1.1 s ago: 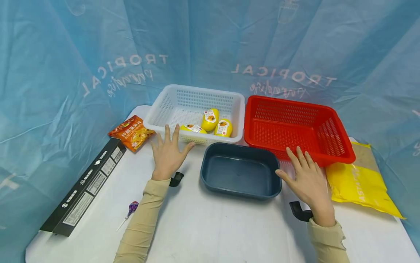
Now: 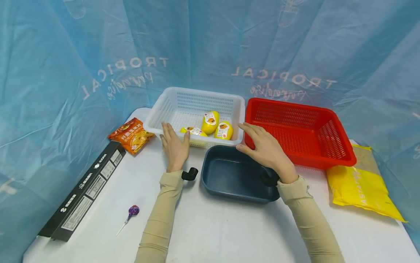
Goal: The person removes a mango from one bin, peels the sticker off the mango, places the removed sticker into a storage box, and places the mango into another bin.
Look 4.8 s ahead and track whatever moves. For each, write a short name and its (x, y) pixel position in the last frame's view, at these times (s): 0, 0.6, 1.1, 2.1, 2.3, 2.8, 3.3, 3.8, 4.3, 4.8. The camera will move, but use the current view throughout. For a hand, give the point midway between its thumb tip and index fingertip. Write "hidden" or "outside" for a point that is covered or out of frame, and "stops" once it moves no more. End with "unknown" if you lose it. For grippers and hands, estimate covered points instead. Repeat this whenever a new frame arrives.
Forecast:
yellow mango: (194, 134) (194, 134) (194, 134) (194, 134) (194, 134) (194, 134) (194, 132) (193, 127) (200, 120) (212, 121)
white fruit sticker: (194, 131) (194, 131) (194, 131) (194, 131) (194, 131) (194, 131) (195, 130) (197, 124) (203, 115) (216, 117)
right hand: (233, 136) (209, 121) (197, 120) (188, 118) (190, 120) (190, 129) (191, 131) (189, 127) (197, 119) (210, 122)

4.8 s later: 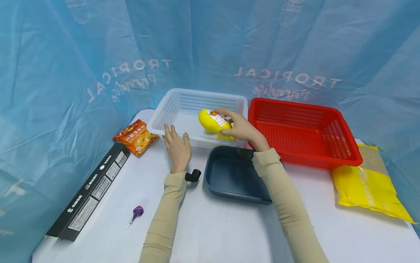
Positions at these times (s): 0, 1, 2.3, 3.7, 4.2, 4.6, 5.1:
yellow mango: (215, 122) (244, 145) (248, 213) (243, 225) stops
white fruit sticker: (218, 118) (247, 141) (250, 209) (244, 222) stops
right hand: (213, 123) (243, 147) (248, 213) (242, 222) (239, 222) stops

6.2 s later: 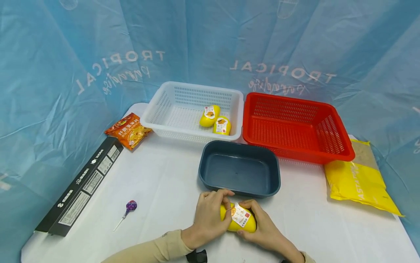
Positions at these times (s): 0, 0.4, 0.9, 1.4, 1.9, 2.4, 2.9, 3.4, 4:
white fruit sticker: (240, 215) (242, 202) (237, 167) (234, 161) (233, 161) (232, 162) (233, 160) hidden hidden
left hand: (226, 202) (241, 194) (233, 155) (233, 152) (229, 158) (234, 159) (242, 154) (245, 146) (252, 140)

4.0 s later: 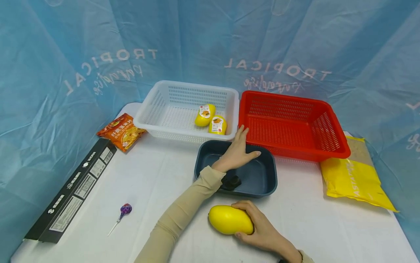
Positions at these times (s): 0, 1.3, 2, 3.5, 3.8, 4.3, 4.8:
yellow mango: (231, 221) (231, 221) (232, 221) (278, 164) (286, 147) (289, 126) (279, 120)
left hand: (248, 140) (248, 129) unknown
right hand: (228, 217) (228, 217) (229, 216) (276, 164) (283, 147) (287, 126) (278, 120)

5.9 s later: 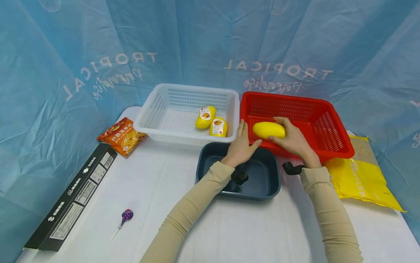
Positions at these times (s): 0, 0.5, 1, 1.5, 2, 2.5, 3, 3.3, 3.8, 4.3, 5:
yellow mango: (269, 131) (270, 136) (280, 135) stops
right hand: (266, 128) (267, 127) (268, 128) (270, 129) (271, 131) (266, 133) (261, 134) (257, 135) (239, 141) (229, 146) (224, 148)

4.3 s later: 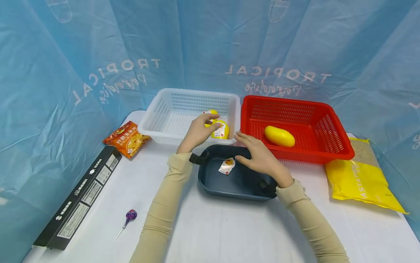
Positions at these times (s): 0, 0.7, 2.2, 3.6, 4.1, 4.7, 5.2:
yellow mango with sticker: (209, 119) (209, 119) (208, 119) (210, 111) (215, 113) (216, 117) (221, 126)
left hand: (215, 121) (206, 102) (207, 114) (209, 109) (213, 111) (214, 115) (218, 124)
right hand: (230, 148) (225, 150) (222, 149) stops

